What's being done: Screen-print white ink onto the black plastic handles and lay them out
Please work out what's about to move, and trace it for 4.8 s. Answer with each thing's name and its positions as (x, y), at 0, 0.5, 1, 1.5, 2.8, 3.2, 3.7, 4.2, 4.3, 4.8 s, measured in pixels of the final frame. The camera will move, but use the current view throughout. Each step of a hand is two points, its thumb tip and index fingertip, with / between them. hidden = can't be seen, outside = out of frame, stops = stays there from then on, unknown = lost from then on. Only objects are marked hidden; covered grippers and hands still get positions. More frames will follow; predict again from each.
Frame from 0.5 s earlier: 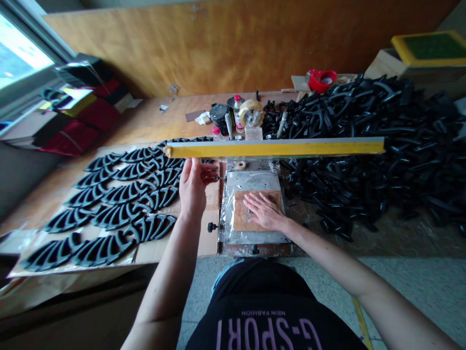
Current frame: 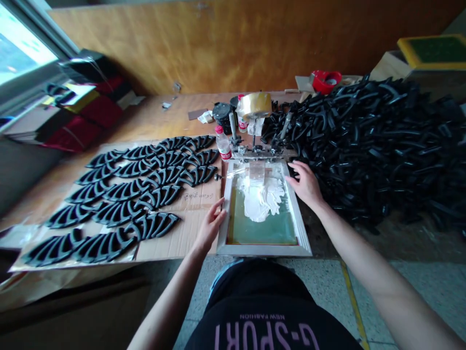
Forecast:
yellow-edged printing screen frame: (262, 206) (259, 205) (260, 205) (263, 206) (268, 150) (268, 191) (259, 205) (260, 205) (260, 205) (275, 174)
small ink squeegee: (256, 173) (260, 203) (261, 216) (258, 172) (258, 172) (258, 172) (254, 190) (255, 212) (255, 217) (255, 143)
clear tape roll counterweight: (255, 105) (254, 110) (254, 110) (254, 103) (256, 114) (254, 107) (255, 109) stops
black plastic handle: hidden hidden hidden hidden (274, 199) hidden hidden hidden hidden (257, 206)
left hand: (226, 209)/(224, 202) (229, 213)/(228, 207) (229, 213)/(229, 208) (219, 201)/(224, 198) (213, 173)/(216, 178) (205, 180)/(222, 183) (231, 215)/(226, 204) (230, 214)/(227, 205) (229, 213)/(227, 205) (198, 163)/(217, 167)
right hand: (287, 178)/(286, 167) (269, 208)/(266, 213) (267, 218)/(265, 221) (281, 154)/(281, 142) (288, 199)/(275, 194) unknown

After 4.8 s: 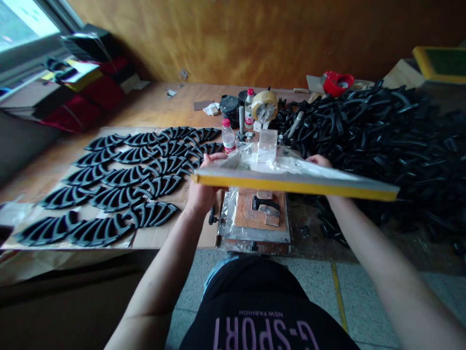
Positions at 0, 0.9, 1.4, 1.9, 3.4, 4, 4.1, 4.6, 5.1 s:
yellow-edged printing screen frame: (280, 173) (280, 150) (287, 148) (262, 202) (288, 153) (273, 147) (273, 147) (287, 146) (263, 203)
black plastic handle: (264, 203) (220, 207) (205, 208) stops
black plastic handle: hidden (346, 178) (259, 205) hidden (263, 202) (193, 222) (193, 221) (195, 217) (197, 213)
black plastic handle: hidden hidden hidden hidden hidden hidden (343, 172) (263, 205) hidden
right hand: (299, 162)/(298, 164) (347, 179)/(344, 176) (259, 205)/(263, 202) (290, 176)/(291, 168) (272, 200)/(276, 200) (333, 175)/(339, 168) (338, 175)/(343, 167) (268, 203)/(260, 201) (293, 179)/(291, 170)

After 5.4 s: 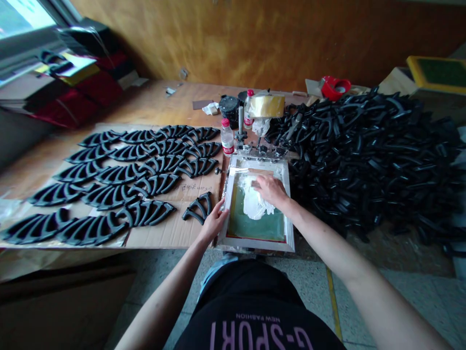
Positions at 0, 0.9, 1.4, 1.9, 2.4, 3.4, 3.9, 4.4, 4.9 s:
yellow-edged printing screen frame: (257, 201) (266, 198) (284, 147) (284, 147) (284, 147) (260, 203) (257, 202) (259, 204) (294, 143)
small ink squeegee: (257, 184) (265, 133) (265, 133) (265, 133) (265, 133) (265, 133) (263, 205) (261, 182) hidden
black plastic handle: hidden hidden (258, 202) (182, 226) (187, 220) stops
black plastic handle: hidden hidden hidden hidden (317, 185) hidden hidden hidden (261, 203)
left hand: (228, 210)/(224, 200) (211, 185)/(223, 186) (250, 201)/(254, 204) (192, 224)/(197, 227) (196, 215)/(197, 226) (226, 208)/(222, 197) (227, 209)/(224, 201) (227, 207)/(221, 197) (208, 142)/(224, 143)
right hand: (257, 188)/(255, 186) (285, 153)/(288, 142) (263, 206)/(264, 205) (326, 188)/(323, 185) (318, 191)/(313, 182) (285, 173)/(286, 161) (269, 210)/(265, 213) (259, 190)/(253, 179) (274, 196)/(277, 195)

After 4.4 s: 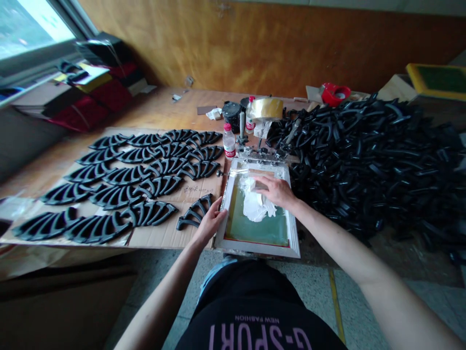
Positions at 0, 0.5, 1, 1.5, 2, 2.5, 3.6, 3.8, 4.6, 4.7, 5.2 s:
yellow-edged printing screen frame: (258, 206) (293, 147) (286, 146) (286, 146) (286, 146) (286, 146) (286, 146) (286, 146) (258, 206) stops
small ink squeegee: (261, 185) hidden hidden hidden (266, 139) (266, 139) (266, 139) (266, 139) (261, 177) (259, 188) (260, 212)
black plastic handle: (209, 200) (209, 200) (209, 200) (201, 203) (206, 187) (207, 183) hidden hidden hidden hidden hidden
black plastic handle: (202, 206) (202, 206) (202, 206) (197, 211) (200, 194) (200, 188) hidden hidden hidden hidden hidden
black plastic handle: (194, 213) (194, 213) (194, 213) (189, 219) (191, 199) (191, 192) hidden hidden hidden hidden hidden
black plastic handle: (186, 222) (186, 222) (186, 222) (179, 231) (180, 206) (179, 197) hidden hidden hidden hidden hidden
black plastic handle: hidden (261, 205) (203, 224) (206, 199) (211, 184) (212, 180) hidden hidden hidden hidden hidden
black plastic handle: hidden hidden hidden hidden hidden hidden (317, 200) (276, 201) hidden hidden hidden
left hand: (227, 209)/(222, 198) (209, 145)/(225, 146) (210, 221)/(220, 228) (188, 225)/(196, 235) (189, 204)/(194, 214) (187, 198)/(189, 203) (216, 195)/(213, 196) (217, 172)/(215, 172) (230, 208)/(225, 199) stops
right hand: (259, 192)/(253, 181) (274, 198)/(277, 197) (217, 228)/(219, 230) (197, 219)/(199, 214) (199, 200)/(203, 198) (197, 195)/(200, 191) (314, 203)/(310, 197) (278, 205)/(271, 199) (262, 185)/(260, 175) (260, 194)/(257, 192) (264, 212)/(258, 213)

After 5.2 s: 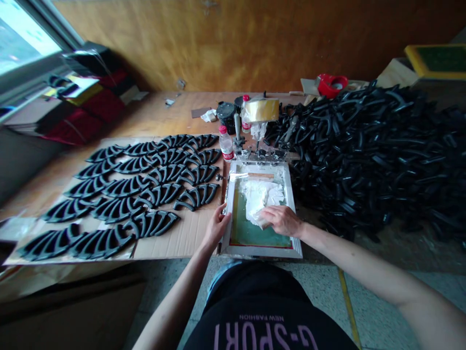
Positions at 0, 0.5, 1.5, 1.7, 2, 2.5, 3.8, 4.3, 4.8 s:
yellow-edged printing screen frame: (262, 209) (277, 181) (269, 153) (269, 153) (277, 165) (261, 208) (283, 157) stops
small ink squeegee: (262, 219) (270, 144) (270, 144) (270, 144) (270, 144) (262, 179) (266, 137) stops
black plastic handle: hidden (265, 209) (222, 228) (212, 232) stops
black plastic handle: hidden hidden hidden (290, 197) (263, 208) hidden (262, 208) (196, 227) (205, 234)
black plastic handle: hidden hidden hidden hidden hidden hidden hidden (298, 196) (286, 194)
left hand: (231, 213)/(227, 205) (203, 166)/(221, 168) unknown
right hand: (266, 215)/(260, 217) (295, 170)/(294, 168) (324, 187)/(324, 169) (289, 196)/(292, 193) (266, 208)/(271, 208) (264, 184)/(265, 173) (272, 206)/(278, 204) (303, 194)/(296, 192) (291, 199)/(286, 192)

